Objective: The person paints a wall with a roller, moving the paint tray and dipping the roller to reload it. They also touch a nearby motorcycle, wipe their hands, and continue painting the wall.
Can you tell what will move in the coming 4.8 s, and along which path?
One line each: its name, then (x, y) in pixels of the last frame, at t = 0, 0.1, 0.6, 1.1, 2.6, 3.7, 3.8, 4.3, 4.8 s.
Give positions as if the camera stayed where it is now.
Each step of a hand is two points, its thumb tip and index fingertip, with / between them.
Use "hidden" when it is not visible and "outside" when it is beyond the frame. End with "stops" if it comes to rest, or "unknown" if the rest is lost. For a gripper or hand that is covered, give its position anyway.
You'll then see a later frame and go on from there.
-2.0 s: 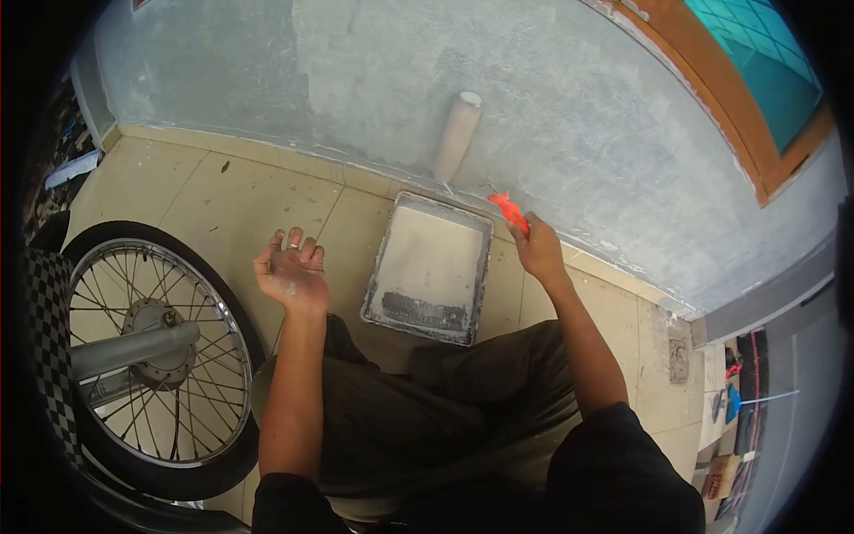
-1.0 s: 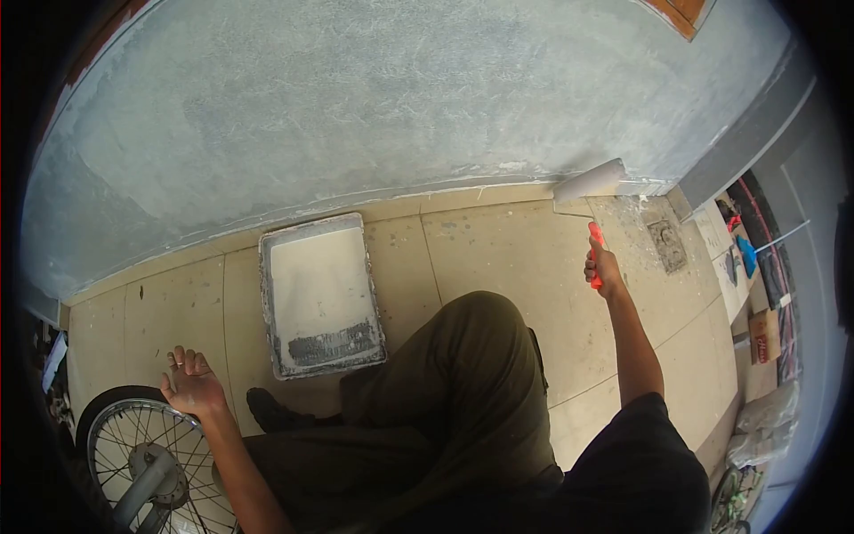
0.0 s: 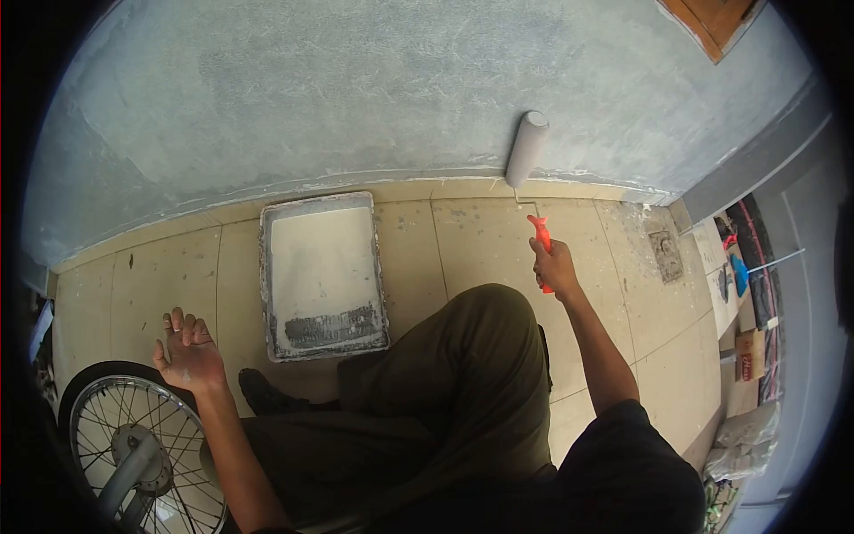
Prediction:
paint roller with orange handle: (526, 151) (514, 150) (564, 155) (451, 146) (265, 171) (344, 166) (332, 167) (99, 234) (170, 195)
cigarette: (169, 323) (168, 325) (164, 322) (159, 334) (141, 345) (131, 356) (133, 352) (138, 358) (136, 365)
left hand: (159, 340)/(168, 323) (158, 343)/(167, 325) (154, 341)/(163, 322) (149, 353)/(158, 333) (135, 366)/(141, 340) (128, 373)/(133, 347) (130, 370)/(135, 345) (135, 371)/(140, 349) (132, 376)/(136, 357)
right hand: (534, 239)/(540, 256) (530, 239)/(537, 259) (558, 226)/(560, 243) (493, 239)/(504, 259) (307, 256)/(322, 276) (380, 245)/(391, 269) (369, 245)/(381, 269) (134, 257)/(145, 264) (222, 245)/(239, 262)

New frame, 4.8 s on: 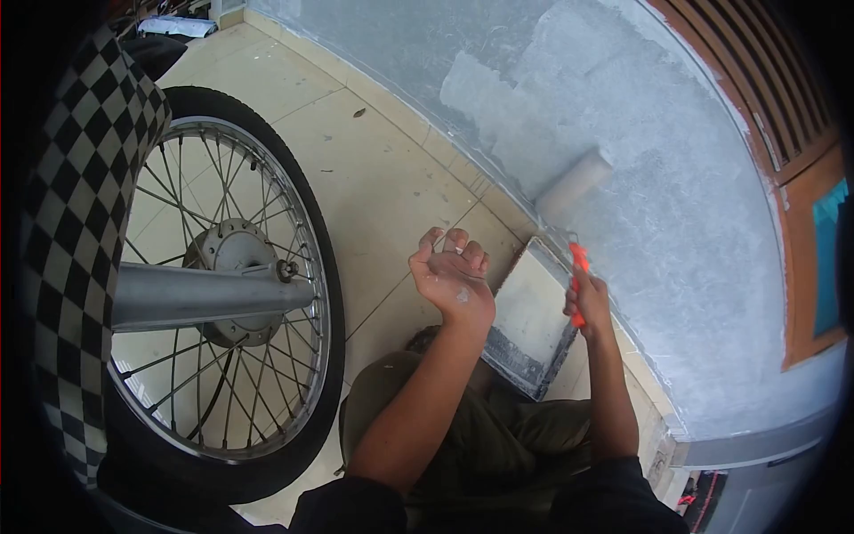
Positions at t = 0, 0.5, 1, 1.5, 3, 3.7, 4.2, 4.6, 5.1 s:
paint roller with orange handle: (572, 186) (517, 123) (496, 89) (646, 202) (621, 152) (539, 67) (673, 298) (607, 195) (489, 99)
cigarette: (440, 242) (439, 243) (430, 235) (455, 245) (459, 251) (451, 243) (486, 256) (487, 257) (452, 241)
left hand: (424, 243)/(441, 234) (426, 246)/(442, 239) (423, 237)/(434, 230) (440, 247)/(454, 238) (443, 250)/(458, 242) (444, 238)/(453, 237) (474, 252)/(483, 248) (473, 253)/(485, 250) (445, 239)/(454, 234)
right hand: (576, 262)/(573, 283) (533, 193)/(534, 216) (523, 153)/(525, 174) (650, 274)/(648, 297) (640, 244)/(645, 258) (581, 150)/(591, 162) (672, 372)/(675, 379) (628, 283)/(634, 292) (546, 176)/(560, 186)

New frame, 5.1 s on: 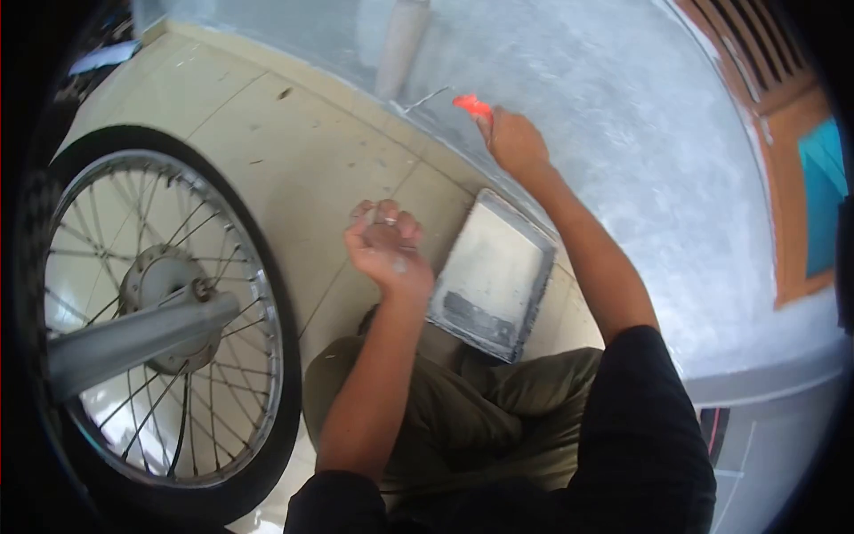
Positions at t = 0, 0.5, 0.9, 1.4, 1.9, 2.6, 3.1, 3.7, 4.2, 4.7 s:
paint roller with orange handle: (402, 49) (673, 276) (641, 228) (367, 61) (602, 233) (531, 115) (319, 32) (543, 174) outside outside
cigarette: (370, 216) (426, 224) (417, 225) (365, 220) (407, 225) (386, 222) (366, 217) (557, 307) (560, 304) (534, 297)
left hand: (360, 216)/(373, 207) (406, 225)/(424, 216) (399, 228)/(417, 217) (352, 222)/(369, 211) (386, 225)/(405, 216) (371, 225)/(389, 212) (379, 203)/(385, 204) (549, 288)/(550, 297) (422, 142)/(401, 151) outside
right hand: (479, 122)/(499, 130) (675, 349)/(675, 360) (656, 306)/(660, 317) (427, 115)/(448, 126) (619, 322)/(623, 330) (550, 212)/(556, 223) (397, 95)/(399, 123) (552, 325)/(547, 306) (558, 308)/(553, 300) (534, 301)/(528, 295)

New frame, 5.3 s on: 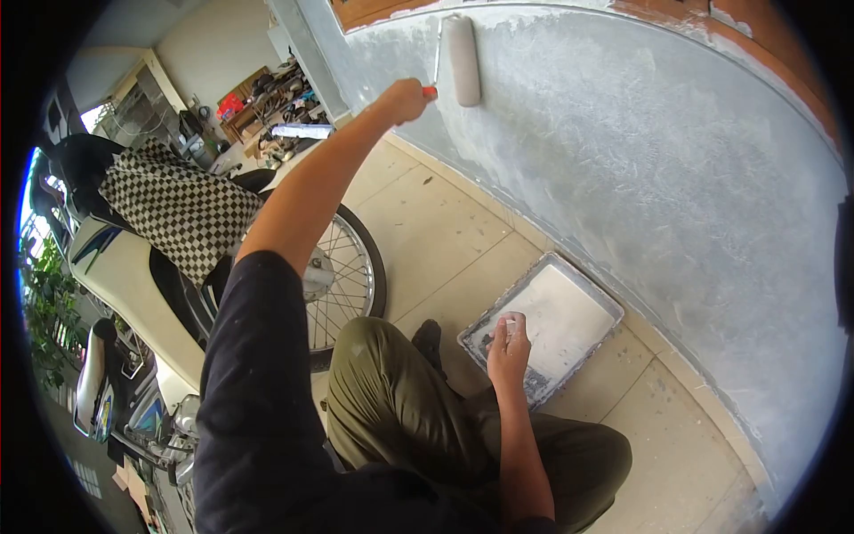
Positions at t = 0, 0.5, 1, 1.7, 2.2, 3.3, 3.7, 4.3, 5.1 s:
paint roller with orange handle: (462, 61) (567, 96) (450, 61) (618, 66) (423, 24) (427, 42) (495, 55) (421, 47) (602, 79)
left hand: (437, 98)/(413, 110) (489, 126)/(465, 129) (414, 86)/(394, 104) (524, 75)/(483, 86) (396, 50)/(375, 69) (402, 65)/(379, 85) (441, 81)/(411, 101) (399, 69)/(377, 90) (515, 95)/(485, 104)

